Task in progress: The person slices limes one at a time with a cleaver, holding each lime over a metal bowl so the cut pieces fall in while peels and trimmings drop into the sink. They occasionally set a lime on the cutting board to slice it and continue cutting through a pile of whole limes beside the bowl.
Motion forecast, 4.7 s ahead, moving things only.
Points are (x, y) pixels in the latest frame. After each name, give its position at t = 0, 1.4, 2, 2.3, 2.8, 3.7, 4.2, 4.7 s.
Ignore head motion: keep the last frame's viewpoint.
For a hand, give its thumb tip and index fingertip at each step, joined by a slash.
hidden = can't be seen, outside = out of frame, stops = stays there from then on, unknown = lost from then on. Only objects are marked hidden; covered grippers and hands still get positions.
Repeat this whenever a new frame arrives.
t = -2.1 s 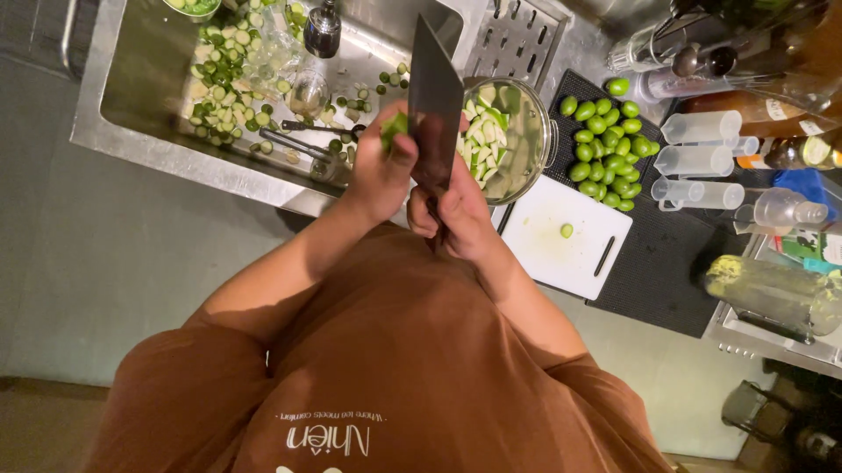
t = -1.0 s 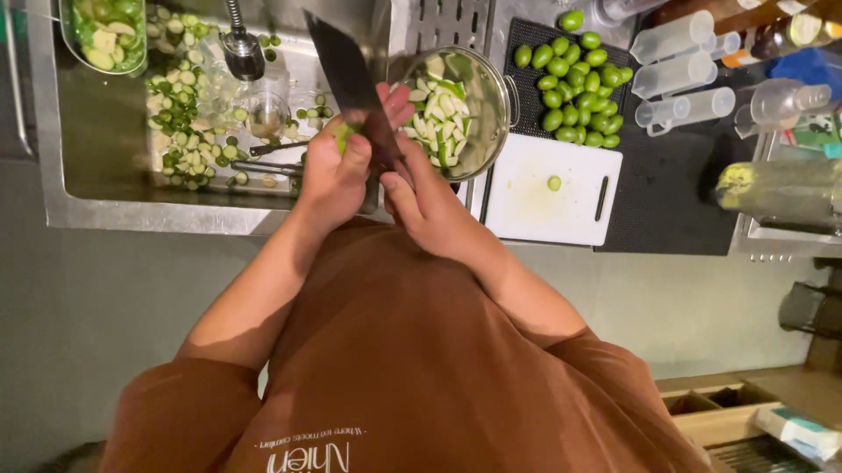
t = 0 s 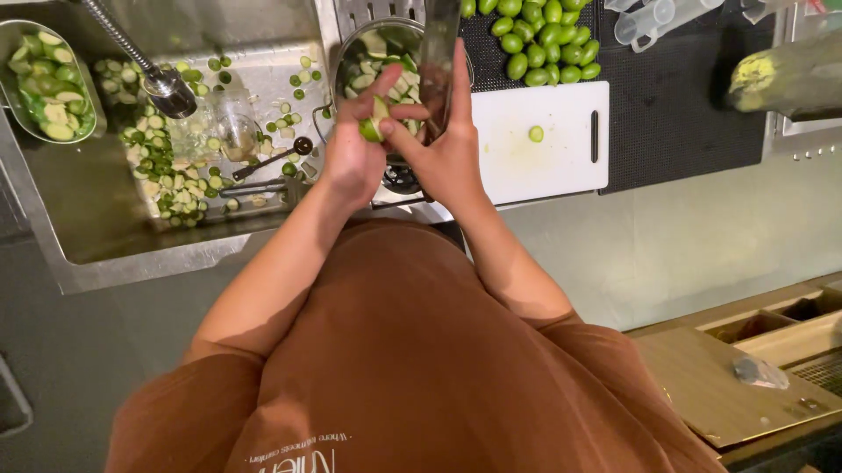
steel cleaver: (439, 59) (342, 59) (248, 154) (251, 194) (258, 191) (254, 176) (255, 161) (263, 184)
green lime: (374, 125) (291, 170) (274, 150) (300, 145) (302, 145) (316, 144) (313, 142) (326, 144)
left hand: (366, 97)/(397, 71) (318, 154)/(313, 137) (278, 146)/(274, 111) (290, 146)/(298, 114) (303, 155)/(306, 121) (306, 155)/(295, 129) (305, 162)/(296, 134) (296, 144)/(300, 121)
right hand: (389, 121)/(459, 46) (328, 141)/(354, 88) (326, 193)/(303, 124) (320, 226)/(304, 134) (327, 226)/(308, 127) (321, 221)/(312, 134) (324, 209)/(307, 127) (331, 220)/(315, 139)

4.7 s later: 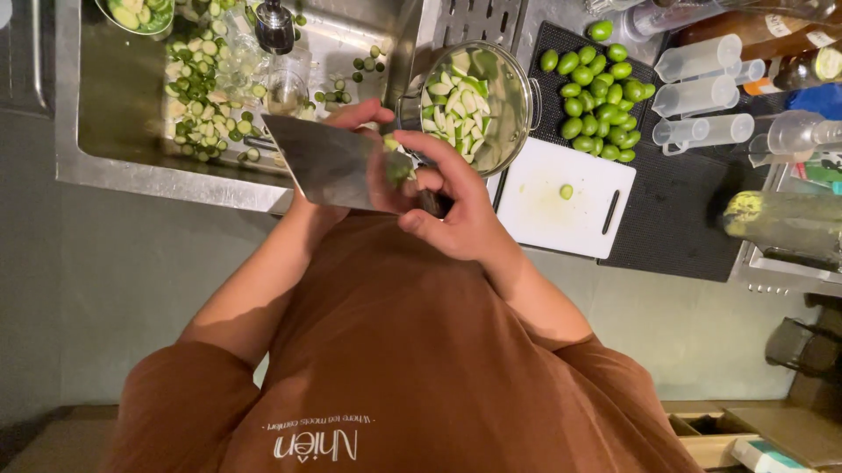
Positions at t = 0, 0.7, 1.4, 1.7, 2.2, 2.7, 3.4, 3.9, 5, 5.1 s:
steel cleaver: (342, 166) (336, 199) (342, 192) (340, 195) (341, 199) (343, 185) (336, 195) (328, 183) (532, 115) (516, 113)
green lime: (389, 142) (344, 140) (350, 146) (361, 151) (355, 153) (387, 149) (380, 150) hidden (442, 113) (426, 111)
left hand: (361, 134)/(370, 112) (370, 165)/(379, 117) (381, 163)/(387, 119) (381, 173)/(398, 135) (376, 170)/(394, 125) (378, 156)/(384, 123) (364, 168)/(385, 135) (359, 153)/(377, 150) (454, 130)/(448, 82) (441, 127)/(433, 92)
right hand: (401, 218)/(403, 137) (396, 240)/(395, 154) (403, 243)/(401, 145) (403, 241)/(407, 141) (402, 242)/(408, 142) (402, 234)/(406, 140) (397, 237)/(405, 142) (391, 227)/(406, 132) (545, 169)/(509, 143) (534, 167)/(499, 139)

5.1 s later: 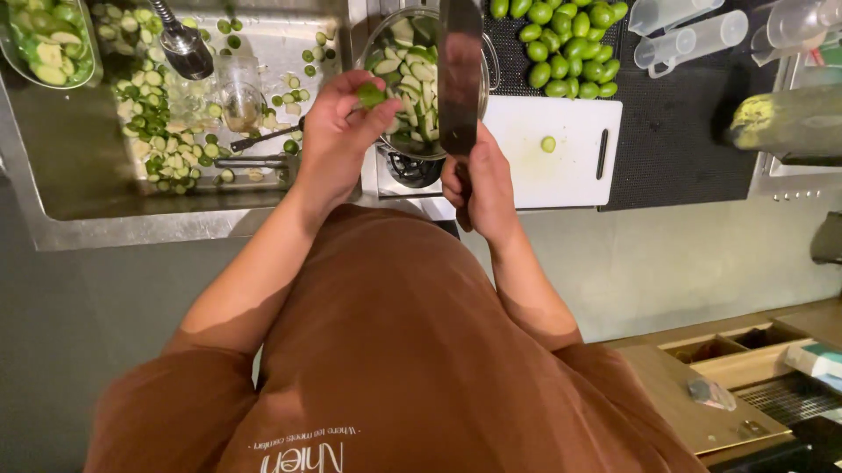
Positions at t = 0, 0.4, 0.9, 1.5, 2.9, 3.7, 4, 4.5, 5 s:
steel cleaver: (459, 81) (397, 83) (307, 143) (296, 134) (316, 143) (288, 159) (291, 140) (292, 119) (362, 91)
green lime: (370, 96) (361, 105) (341, 114) (358, 113) (371, 124) (365, 129) (379, 137) (369, 145) hidden
left hand: (388, 110)/(374, 74) (353, 112)/(352, 77) (327, 147)/(325, 87) (337, 141)/(329, 98) (350, 143)/(349, 111) (362, 157)/(361, 104) (351, 157)/(356, 130) (336, 143)/(349, 123) (270, 127)/(251, 111)
right hand: (486, 139)/(451, 112) (440, 163)/(409, 122) (367, 197)/(370, 110) (354, 193)/(368, 103) (378, 196)/(384, 112) (349, 205)/(364, 102) (354, 198)/(367, 105) (359, 184)/(358, 101) (404, 138)/(423, 77)

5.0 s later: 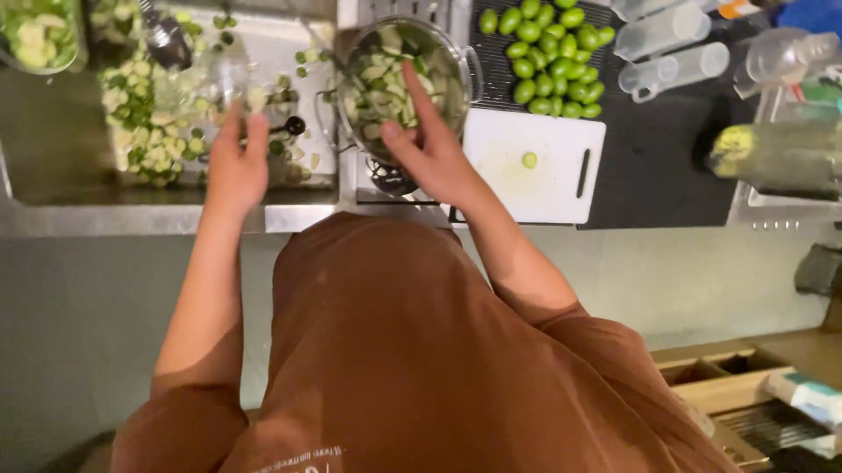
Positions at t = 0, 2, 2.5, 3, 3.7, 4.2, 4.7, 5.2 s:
steel cleaver: (349, 85) hidden hidden (703, 178) (563, 181) (549, 153) (535, 141) (566, 161)
left hand: (259, 124)/(240, 108) (337, 78)/(325, 55) (572, 49)/(586, 28) unknown
right hand: (391, 133)/(410, 72) (824, 208)/(832, 207) unknown

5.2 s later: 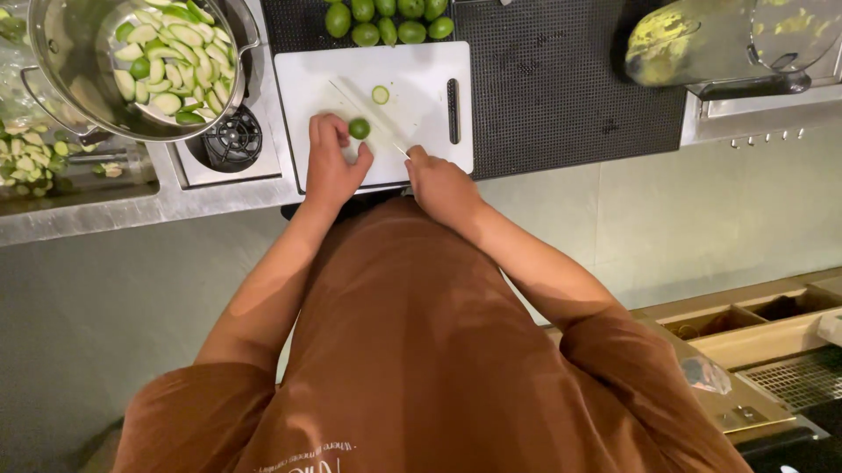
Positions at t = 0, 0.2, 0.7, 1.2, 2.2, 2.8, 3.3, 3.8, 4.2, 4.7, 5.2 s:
steel cleaver: (372, 116) (366, 127) (350, 117) (345, 91) (235, 118) outside outside outside outside outside outside
green lime: (358, 127) (358, 127) (361, 128) (333, 103) (111, 140) outside outside outside outside outside outside
left hand: (362, 145)/(346, 128) (360, 143)/(349, 132) (360, 141)/(349, 133) (334, 106)/(356, 106) (142, 162)/(162, 98) outside outside outside outside outside/(4, 16) outside
right hand: (408, 164)/(417, 161) (403, 171)/(413, 170) (398, 167)/(398, 152) (380, 158)/(384, 150) (270, 189)/(270, 181) outside outside outside outside (49, 100)/(61, 78) outside

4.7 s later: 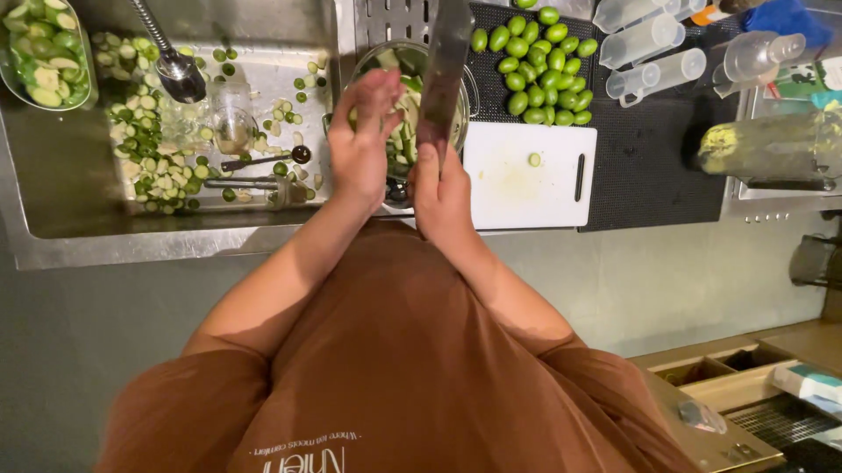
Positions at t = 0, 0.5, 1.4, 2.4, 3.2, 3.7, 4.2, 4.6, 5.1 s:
steel cleaver: (445, 72) (374, 121) (407, 93) (364, 114) (387, 81) (464, 80) (374, 114) (382, 103) (402, 94)
green lime: (368, 127) (374, 121) (370, 141) (378, 123) (372, 137) (370, 128) (372, 124) (386, 121) (399, 129)
left hand: (368, 92)/(385, 83) (337, 89)/(388, 114) (352, 107)/(391, 120) (352, 98)/(387, 110) (391, 116)/(414, 107) (357, 90)/(380, 79) (344, 81)/(384, 106) (353, 86)/(397, 107) (366, 96)/(416, 97)
right hand: (421, 150)/(419, 133) (403, 175)/(393, 129) (442, 150)/(404, 172) (400, 182)/(398, 124) (400, 158)/(404, 125) (454, 136)/(438, 144) (419, 173)/(398, 136) (414, 178)/(404, 128) (424, 177)/(417, 133)

